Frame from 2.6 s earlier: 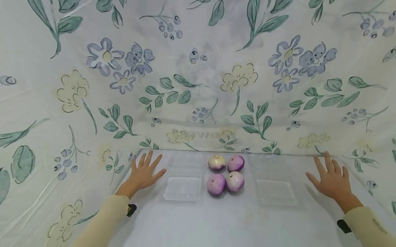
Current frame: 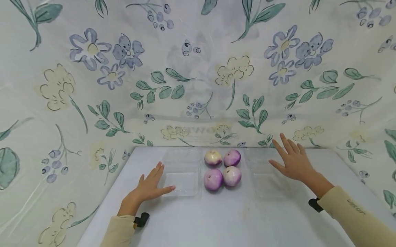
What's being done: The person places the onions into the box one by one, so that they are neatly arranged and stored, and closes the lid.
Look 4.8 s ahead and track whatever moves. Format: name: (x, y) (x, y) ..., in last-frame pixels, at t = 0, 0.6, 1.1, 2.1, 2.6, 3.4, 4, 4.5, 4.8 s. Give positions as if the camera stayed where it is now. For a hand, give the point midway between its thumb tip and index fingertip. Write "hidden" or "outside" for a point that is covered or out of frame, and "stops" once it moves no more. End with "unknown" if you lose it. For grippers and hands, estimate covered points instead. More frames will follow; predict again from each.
right hand: (262, 151) (243, 150) (228, 153) (210, 162) (201, 170) (198, 176) (197, 177) (194, 182) (193, 182)

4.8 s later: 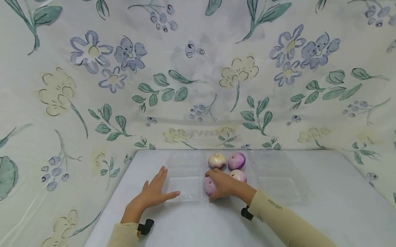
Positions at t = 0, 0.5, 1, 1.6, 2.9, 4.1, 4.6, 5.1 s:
purple peeled onion: (213, 185) (213, 186) (215, 181) (215, 179) (200, 171) (191, 174) (185, 176) (180, 177)
right hand: (197, 186) (197, 186) (200, 181) (200, 179) (187, 169) (177, 173) (173, 175) (169, 177)

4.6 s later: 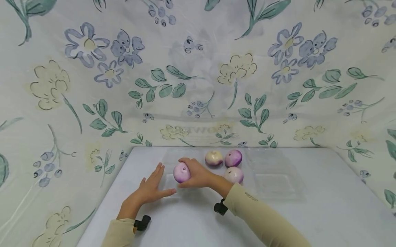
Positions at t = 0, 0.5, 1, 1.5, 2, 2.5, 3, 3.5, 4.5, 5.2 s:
purple peeled onion: (182, 173) (177, 175) (172, 177) (170, 177) (169, 177) (169, 177) (169, 177) (171, 179) stops
right hand: (169, 172) (166, 174) (161, 176) (159, 176) (158, 176) (157, 177) (158, 176) (159, 174) (164, 171) (168, 167)

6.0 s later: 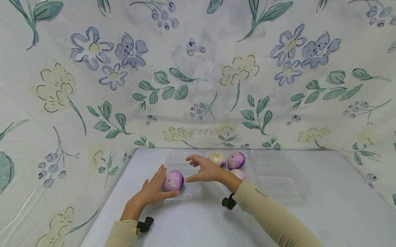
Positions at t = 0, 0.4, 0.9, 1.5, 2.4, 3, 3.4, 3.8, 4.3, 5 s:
right hand: (176, 169) (178, 169) (185, 164) (191, 159) (194, 155) (197, 153) (198, 154) (200, 155) (201, 156) (199, 160)

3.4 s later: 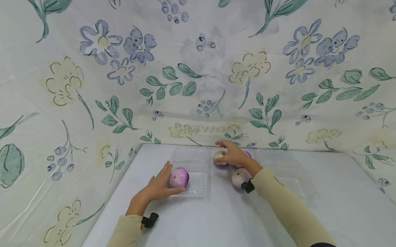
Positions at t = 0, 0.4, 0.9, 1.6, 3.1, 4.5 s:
right hand: (204, 151) (206, 153) (206, 154) (205, 158) stops

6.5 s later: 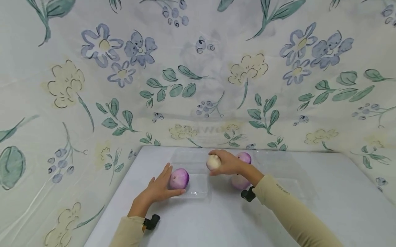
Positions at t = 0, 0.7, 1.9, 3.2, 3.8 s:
pale yellowish peeled onion: (214, 163) (210, 166) (198, 174) (197, 172) (196, 175)
right hand: (199, 163) (195, 166) (184, 174) (184, 172) (183, 176)

